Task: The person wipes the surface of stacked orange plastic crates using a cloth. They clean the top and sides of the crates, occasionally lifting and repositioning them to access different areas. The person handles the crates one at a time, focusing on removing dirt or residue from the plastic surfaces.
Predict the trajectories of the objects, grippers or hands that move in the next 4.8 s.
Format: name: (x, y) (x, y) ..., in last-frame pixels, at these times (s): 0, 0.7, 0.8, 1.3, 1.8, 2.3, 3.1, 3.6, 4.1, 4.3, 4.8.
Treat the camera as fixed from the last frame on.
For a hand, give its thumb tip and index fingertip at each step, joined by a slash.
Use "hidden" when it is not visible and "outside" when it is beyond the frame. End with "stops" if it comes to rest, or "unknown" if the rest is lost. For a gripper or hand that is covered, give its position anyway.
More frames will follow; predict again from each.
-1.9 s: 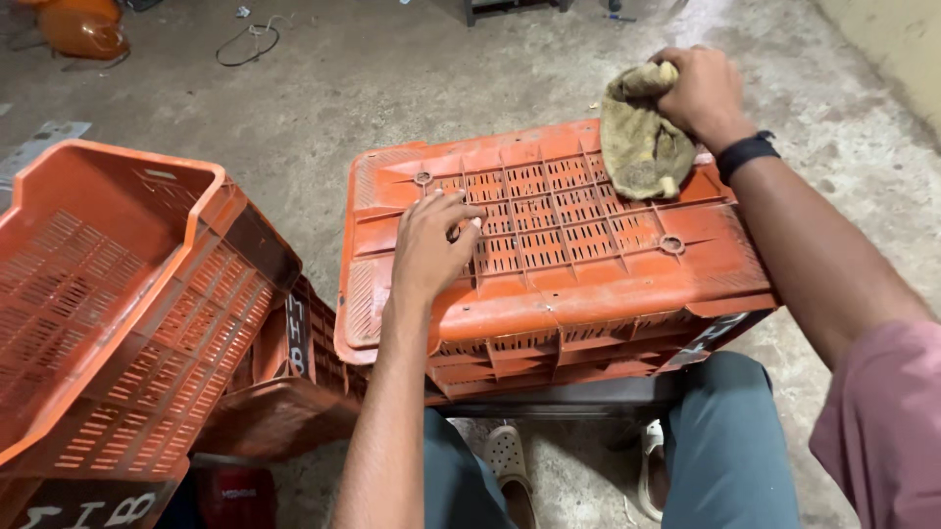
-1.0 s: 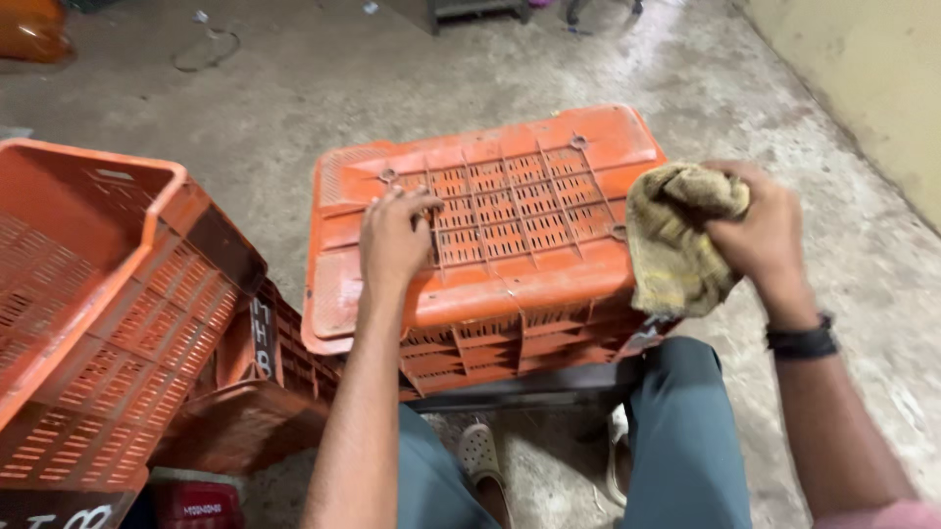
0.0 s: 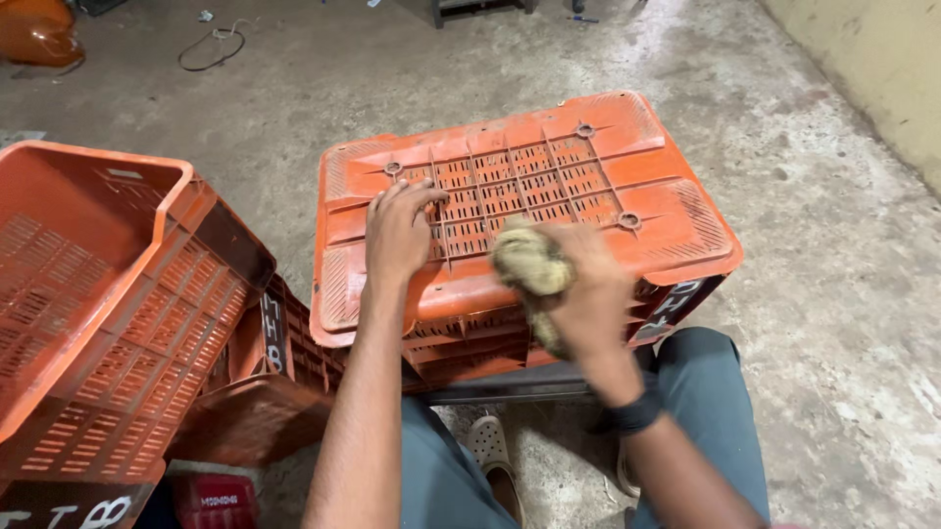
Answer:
yellowish cleaning cloth: (532, 272) (585, 289) (571, 288) (371, 292) (366, 323) (349, 257) (344, 208) (363, 216) (399, 229) (380, 182) (436, 207)
orange plastic crate marked MHB: (518, 232) (525, 239) (528, 235) (525, 239) (544, 235) (534, 239) (540, 240) (543, 239) (542, 232) (542, 232) (518, 239)
left hand: (415, 215)/(440, 194) (371, 201)/(366, 167) (360, 196)/(348, 169) (245, 204)/(308, 165) (238, 225)/(286, 177) (255, 217)/(265, 184) (305, 210)/(284, 194) (321, 201)/(292, 210) (364, 194)/(337, 168) (383, 195)/(339, 168) (385, 196)/(373, 178)
right hand: (518, 277)/(538, 227) (592, 276)/(614, 231) (576, 282)/(591, 236) (368, 297)/(363, 263) (364, 300)/(331, 282) (316, 217)/(313, 205) (325, 176)/(308, 159) (375, 192)/(350, 179) (410, 203)/(382, 183) (383, 156)/(364, 139) (466, 194)/(448, 171)

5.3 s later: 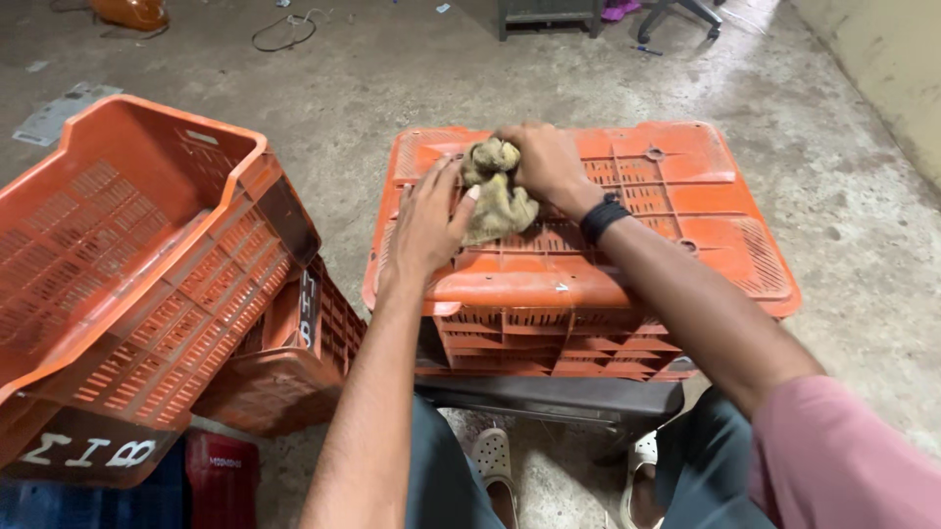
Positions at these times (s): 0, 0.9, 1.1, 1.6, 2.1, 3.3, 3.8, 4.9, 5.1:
yellowish cleaning cloth: (496, 188) (670, 260) (682, 218) (673, 148) (753, 254) (638, 253) (668, 174) (644, 278) (600, 250)
orange plastic crate marked MHB: (576, 247) (561, 243) (561, 242) (573, 244) (567, 247) (548, 244) (569, 253) (554, 250) (557, 255)
left hand: (472, 191)/(455, 159) (465, 188)/(452, 162) (469, 191)/(458, 167) (468, 197)/(460, 174) (458, 199)/(457, 175) (593, 205)/(602, 184) (601, 220)/(603, 181) (600, 231)/(601, 187) (572, 198)/(561, 167)
right hand: (513, 165)/(496, 138) (694, 245)/(697, 209) (699, 192)/(701, 157) (692, 125)/(709, 97) (779, 266)/(797, 225) (651, 275)/(645, 236) (698, 151)/(679, 127) (652, 268)/(661, 222) (605, 239)/(610, 198)

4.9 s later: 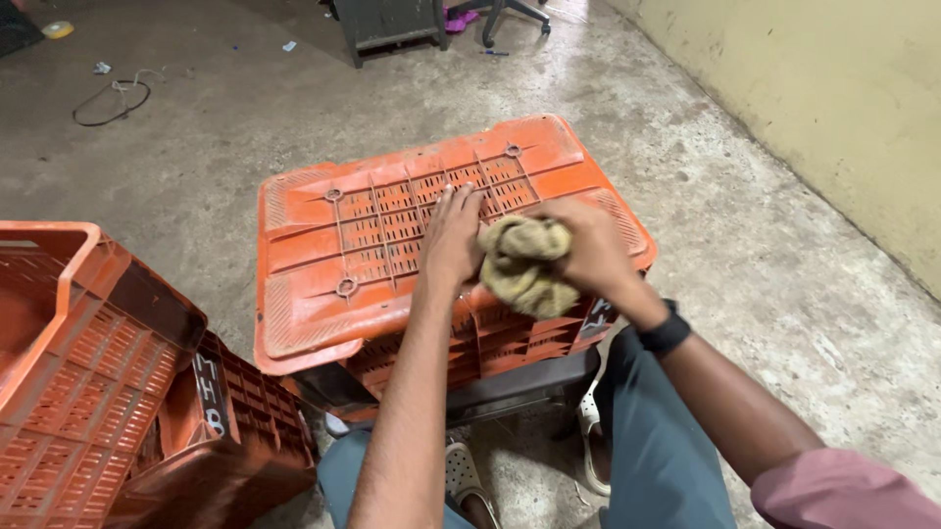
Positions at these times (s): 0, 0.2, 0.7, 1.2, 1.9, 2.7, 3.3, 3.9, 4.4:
yellowish cleaning cloth: (526, 264) (483, 249) (525, 295) (694, 287) (672, 189) (655, 138) (574, 194) (562, 139) (584, 133)
orange plastic crate marked MHB: (448, 257) (451, 261) (448, 259) (462, 248) (435, 278) (460, 271) (439, 271) (451, 270) (450, 256)
left hand: (485, 229)/(475, 189) (451, 205)/(433, 179) (397, 206)/(394, 184) (286, 362)/(259, 355) (176, 245)/(219, 277) (327, 156)/(287, 148) (515, 185)/(504, 154) (521, 172)/(503, 145) (523, 174)/(507, 141)
right hand: (531, 254)/(527, 211) (485, 237)/(478, 199) (549, 287)/(549, 248) (717, 280)/(728, 259) (695, 161)/(665, 150) (665, 121)/(670, 106) (598, 206)/(580, 173) (581, 139)/(577, 116) (602, 129)/(600, 105)

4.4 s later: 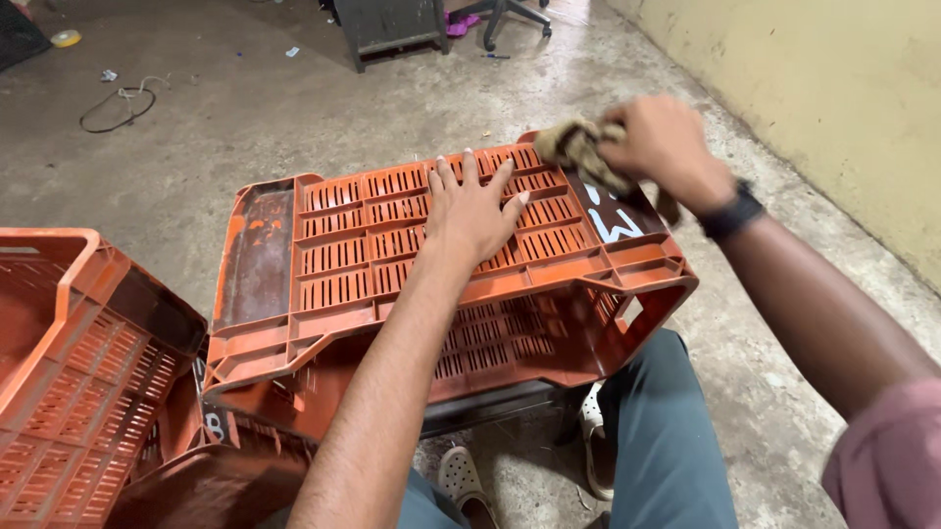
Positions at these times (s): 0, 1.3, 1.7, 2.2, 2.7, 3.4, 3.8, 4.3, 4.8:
yellowish cleaning cloth: (585, 150) (479, 178) (445, 161) (499, 248) (480, 164) (507, 229) (452, 200) (441, 164) (451, 237)
left hand: (523, 195)/(506, 160) (442, 172)/(417, 169) (424, 186)/(411, 174) (418, 181)/(397, 163) (426, 186)/(402, 163) (422, 179)/(407, 163) (420, 179)/(413, 163) (410, 204)/(406, 165) (417, 193)/(412, 163)
right hand: (604, 146)/(601, 121) (478, 167)/(462, 149) (445, 154)/(437, 131) (524, 263)/(503, 220) (474, 157)/(480, 133) (513, 272)/(499, 220) (458, 202)/(445, 166) (445, 149)/(447, 121) (469, 260)/(471, 228)

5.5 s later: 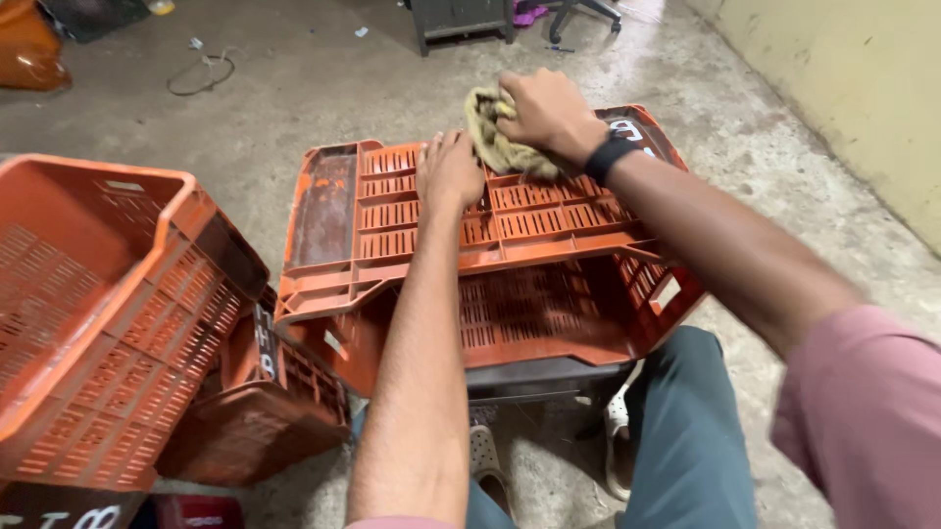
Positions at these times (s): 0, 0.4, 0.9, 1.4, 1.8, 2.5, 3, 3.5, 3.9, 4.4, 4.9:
yellowish cleaning cloth: (497, 135) (504, 155) (634, 198) (500, 212) (615, 177) (594, 226) (540, 235) (425, 175) (406, 136) (445, 202) (408, 183)
orange plastic crate marked MHB: (493, 250) (490, 250) (499, 249) (502, 253) (508, 249) (502, 254) (506, 260) (518, 253) (513, 242) (515, 249) (513, 241)
left hand: (472, 161)/(470, 134) (469, 171)/(468, 139) (468, 167)/(472, 140) (467, 181)/(474, 148) (473, 167)/(479, 145) (475, 167)/(475, 143) (430, 152)/(414, 120) (374, 192)/(365, 162) (375, 189)/(370, 162) (371, 191)/(372, 167) (364, 178)/(348, 166)
right hand: (503, 122)/(514, 100) (521, 178)/(535, 150) (664, 207)/(646, 158) (504, 183)/(463, 170) (629, 171)/(585, 145) (611, 237)/(566, 201) (565, 244)/(520, 206) (421, 177)/(412, 146) (407, 115)/(396, 89) (471, 234)/(442, 191) (387, 158)/(364, 137)

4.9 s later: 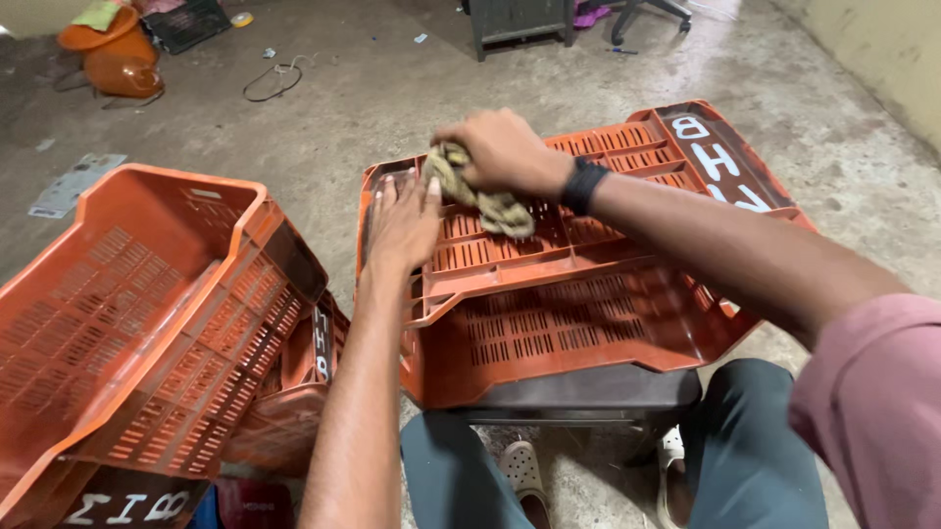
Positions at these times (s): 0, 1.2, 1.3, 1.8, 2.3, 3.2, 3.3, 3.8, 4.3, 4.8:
yellowish cleaning cloth: (476, 191) (455, 193) (454, 198) (499, 236) (431, 237) (497, 258) (492, 258) (650, 230) (553, 249) (545, 256)
orange plastic crate marked MHB: (576, 253) (582, 256) (586, 258) (582, 261) (594, 263) (584, 253) (582, 248) (565, 256) (573, 253) (588, 251)
left hand: (435, 184)/(418, 172) (406, 162)/(411, 146) (398, 158)/(410, 146) (375, 152)/(401, 140) (370, 152)/(389, 132) (431, 164)/(436, 159) (440, 167)/(440, 157) (448, 168)/(443, 158) (434, 163)/(440, 154) (326, 213)/(360, 207)
right hand: (458, 166)/(438, 144) (432, 153)/(428, 140) (431, 161)/(429, 142) (517, 259)/(505, 239) (444, 278)/(428, 250) (460, 310)/(438, 275) (492, 296)/(467, 257) (646, 253)/(634, 221) (522, 293)/(512, 254) (504, 301)/(493, 261)

